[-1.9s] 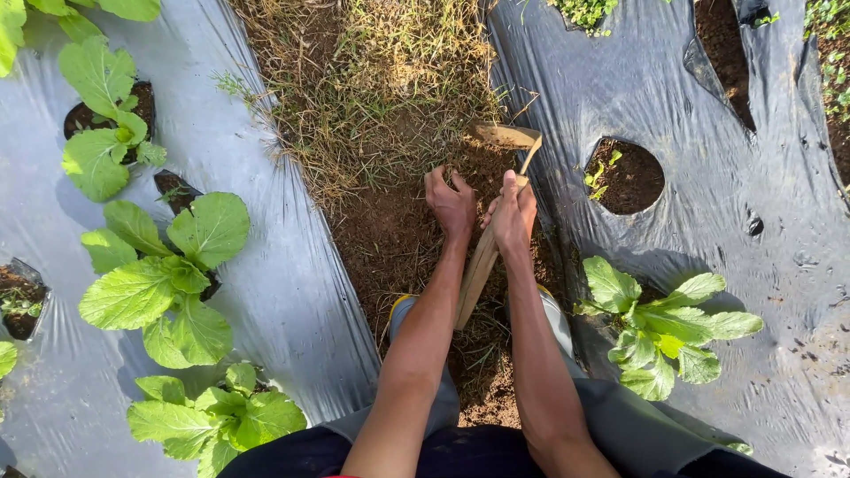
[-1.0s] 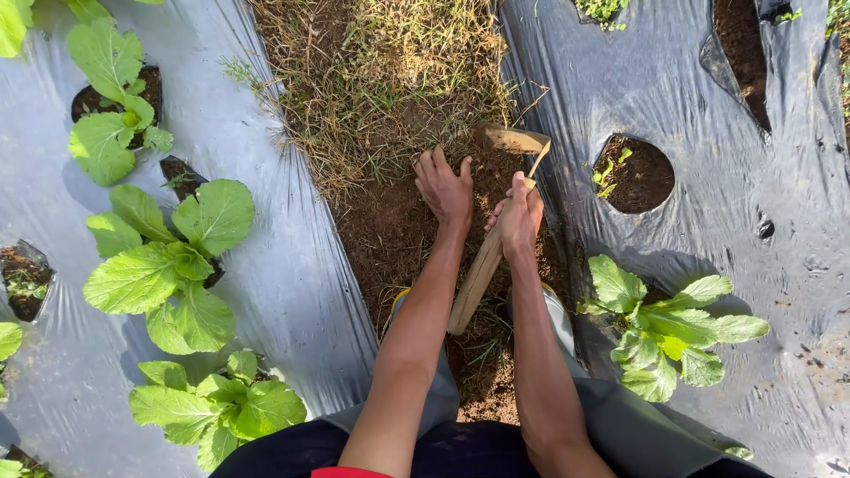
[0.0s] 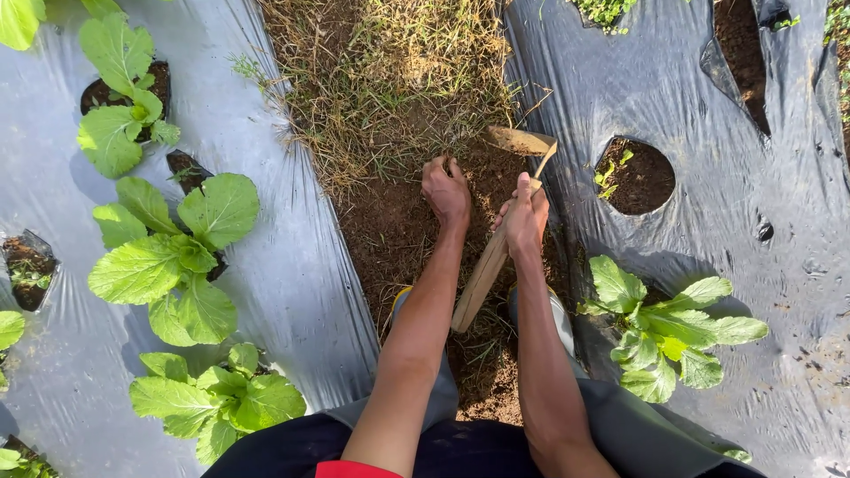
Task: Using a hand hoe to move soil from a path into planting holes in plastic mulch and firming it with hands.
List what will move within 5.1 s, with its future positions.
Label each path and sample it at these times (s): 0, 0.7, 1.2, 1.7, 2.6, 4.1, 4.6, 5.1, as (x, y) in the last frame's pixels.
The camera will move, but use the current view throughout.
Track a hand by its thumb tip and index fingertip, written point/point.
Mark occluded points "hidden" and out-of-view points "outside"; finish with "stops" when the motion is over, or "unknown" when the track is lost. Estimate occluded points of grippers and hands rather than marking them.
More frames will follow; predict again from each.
hand hoe with wooden handle: (498, 244) (508, 246) (512, 252) (524, 248) (526, 234) (497, 242) (504, 243) (495, 245)
left hand: (456, 164)/(450, 160) (452, 166)/(447, 162) (451, 170)/(445, 159) (470, 169)/(471, 164) (455, 156)/(453, 159) (455, 162)/(453, 166) (452, 167)/(452, 169) (452, 159)/(424, 146)
right hand: (527, 175)/(513, 194) (523, 172)/(511, 195) (522, 179)/(512, 200) (542, 172)/(532, 194) (538, 166)/(545, 158) (517, 170)/(500, 190) (515, 170)/(501, 191) (499, 173)/(488, 193)

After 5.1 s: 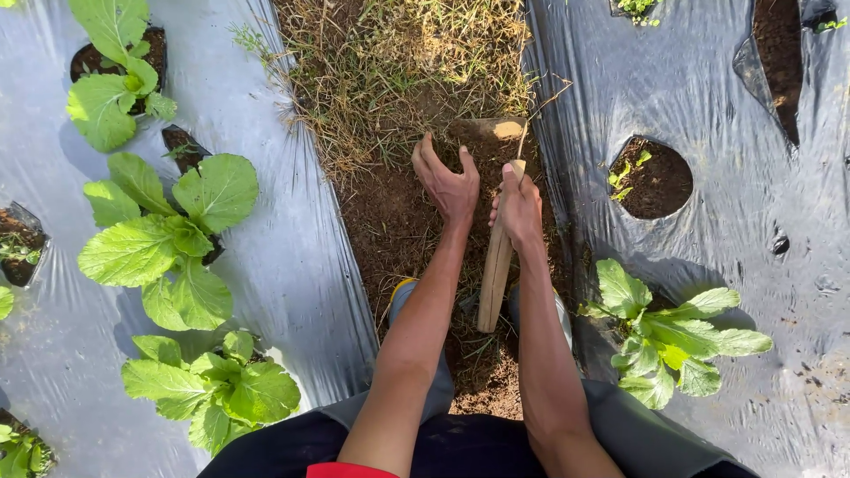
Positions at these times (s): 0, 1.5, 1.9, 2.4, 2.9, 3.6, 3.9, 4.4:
left hand: (461, 149)/(432, 134) (459, 173)/(462, 164) (464, 184)/(458, 180) (447, 156)/(429, 145) (448, 158)/(438, 148) (448, 151)/(451, 151) (448, 155)/(450, 153) (444, 161)/(433, 152)
right hand: (509, 167)/(497, 188) (534, 171)/(515, 190) (521, 178)/(507, 198) (520, 178)/(506, 196) (512, 172)/(501, 191) (512, 165)/(502, 185) (513, 170)/(503, 190) (518, 173)/(505, 192)

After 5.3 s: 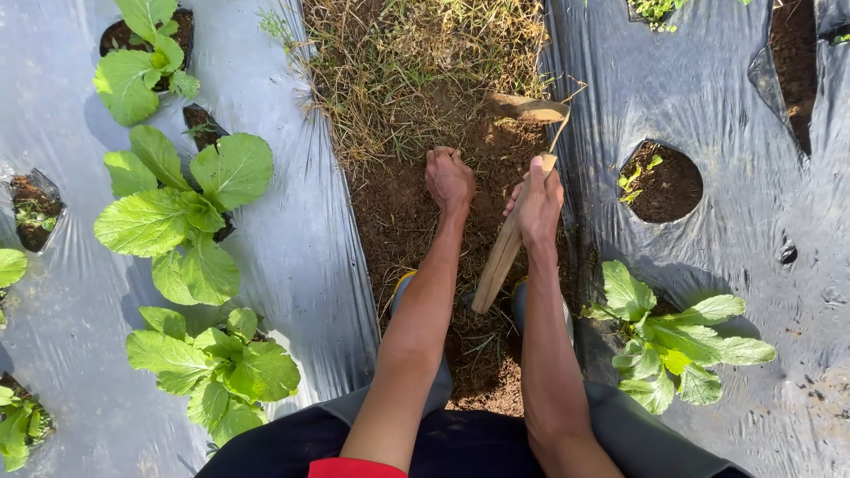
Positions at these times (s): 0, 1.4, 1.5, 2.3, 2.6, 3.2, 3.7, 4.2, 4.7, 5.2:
left hand: (455, 156)/(455, 158) (458, 159)/(457, 161) (459, 159)/(458, 161) (471, 159)/(447, 154) (473, 159)/(451, 156) (458, 158)/(454, 154) (455, 159)/(453, 155) (453, 158)/(450, 155) (453, 159)/(450, 158) (458, 165)/(456, 161)
right hand: (540, 158)/(523, 178) (517, 166)/(505, 187) (517, 165)/(506, 187) (509, 168)/(501, 190) (512, 169)/(502, 188) (520, 165)/(505, 183) (515, 166)/(503, 186) (526, 168)/(513, 186) (531, 167)/(521, 189) (504, 168)/(502, 188)

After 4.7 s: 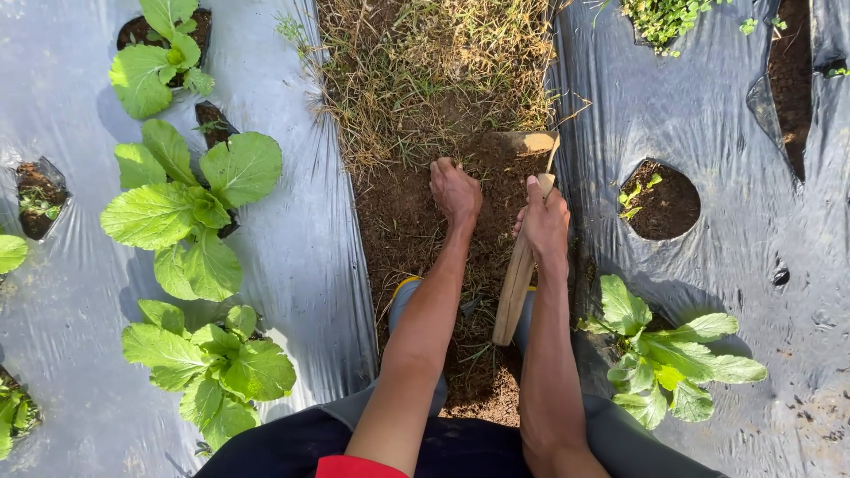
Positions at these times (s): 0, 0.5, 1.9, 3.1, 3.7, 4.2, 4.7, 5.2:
hand hoe with wooden handle: (522, 254) (510, 252) (521, 265) (518, 260) (511, 250) (514, 254) (505, 251) (511, 248)
left hand: (457, 167)/(454, 166) (462, 173)/(460, 169) (471, 167)/(472, 168) (468, 175)/(468, 175) (462, 197)/(458, 200) (453, 186)/(441, 186) (457, 172)/(443, 167) (452, 167)/(454, 167)
right hand: (535, 178)/(524, 199) (508, 178)/(505, 198) (534, 189)/(521, 209) (531, 186)/(520, 204) (527, 180)/(514, 199) (513, 182)/(507, 202) (509, 179)/(502, 196) (517, 178)/(510, 190)

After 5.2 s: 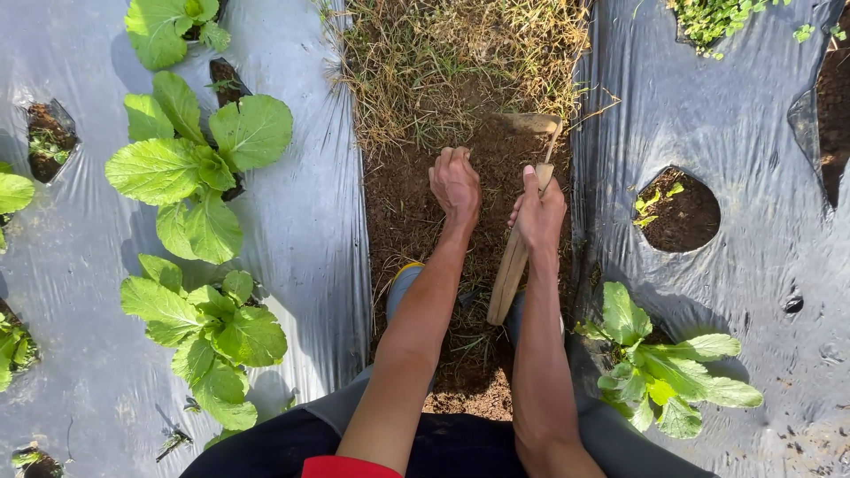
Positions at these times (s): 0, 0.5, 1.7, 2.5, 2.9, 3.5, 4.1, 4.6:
hand hoe with wooden handle: (517, 243) (522, 244) (517, 244) (520, 247) (513, 242) (519, 224) (504, 218) (511, 227)
left hand: (467, 153)/(469, 153) (464, 157)/(467, 155) (464, 159)/(465, 157) (466, 155)/(465, 156) (468, 163)/(466, 163) (460, 186)/(456, 187) (481, 166)/(476, 162) (471, 128)/(465, 116)
right hand: (531, 171)/(523, 183) (537, 172)/(532, 177) (521, 172)/(516, 182) (518, 177)/(514, 190) (516, 172)/(509, 189) (542, 150)/(528, 169) (522, 138)/(526, 144) (521, 152)/(539, 157)

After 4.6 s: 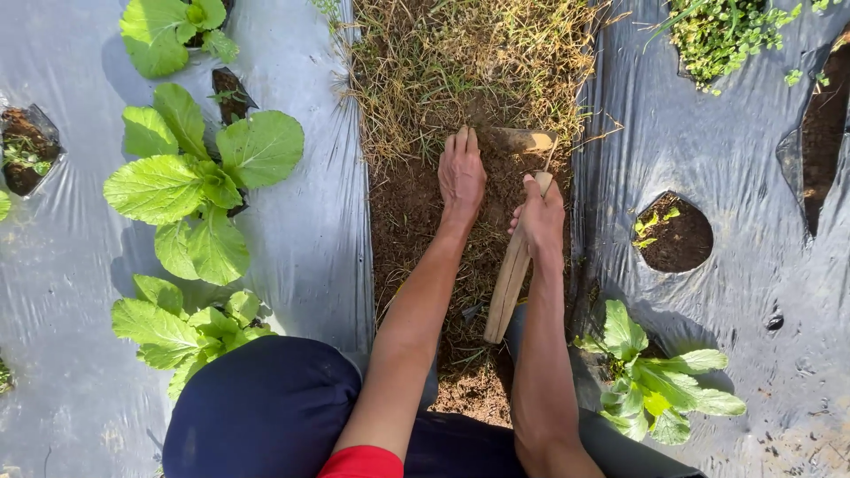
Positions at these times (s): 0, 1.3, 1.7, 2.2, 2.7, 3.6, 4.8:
left hand: (474, 150)/(468, 137) (477, 153)/(479, 154) (479, 157)/(479, 157) (481, 159)/(481, 158) (478, 161)/(478, 161) (469, 197)/(465, 207) (467, 168)/(468, 163)
right hand: (531, 180)/(544, 182) (543, 180)/(559, 183) (556, 180)/(563, 181) (548, 181)/(547, 180) (548, 184)/(547, 181) (531, 180)/(524, 198) (524, 182)/(520, 195)

